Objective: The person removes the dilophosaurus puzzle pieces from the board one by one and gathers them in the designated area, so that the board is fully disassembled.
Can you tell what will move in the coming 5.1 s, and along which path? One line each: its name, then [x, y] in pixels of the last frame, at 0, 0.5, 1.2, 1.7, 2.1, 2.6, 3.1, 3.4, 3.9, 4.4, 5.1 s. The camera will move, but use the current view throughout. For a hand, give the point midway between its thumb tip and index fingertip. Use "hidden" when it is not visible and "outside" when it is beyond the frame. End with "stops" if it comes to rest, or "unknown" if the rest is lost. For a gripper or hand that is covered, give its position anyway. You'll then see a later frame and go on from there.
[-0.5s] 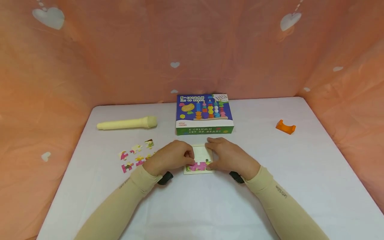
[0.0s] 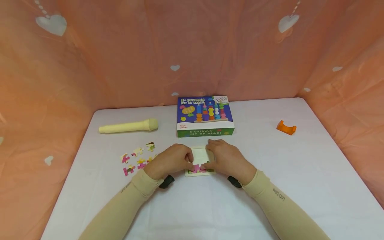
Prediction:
pink and green corner puzzle piece: [191, 170] [191, 170] [192, 170] [190, 167] [159, 171] [133, 183] stops
left hand: [191, 167] [190, 168] [191, 166] [188, 162] [156, 165] [132, 177] [132, 171] [162, 163] [198, 167] stops

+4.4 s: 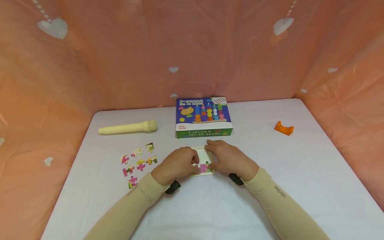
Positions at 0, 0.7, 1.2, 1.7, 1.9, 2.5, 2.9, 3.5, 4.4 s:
mostly pink edge puzzle piece: [202, 169] [202, 169] [202, 168] [202, 168] [202, 168] [200, 168] [183, 166] [147, 175] hidden
left hand: [196, 169] [196, 170] [196, 170] [197, 168] [197, 168] [196, 165] [178, 163] [142, 173] [164, 163]

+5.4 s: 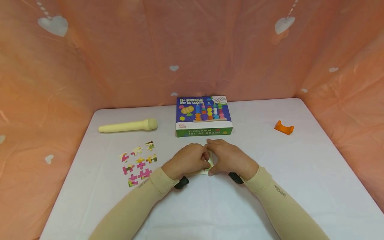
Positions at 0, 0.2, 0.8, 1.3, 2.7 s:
left hand: [206, 165] [206, 165] [206, 165] [206, 165] [200, 158]

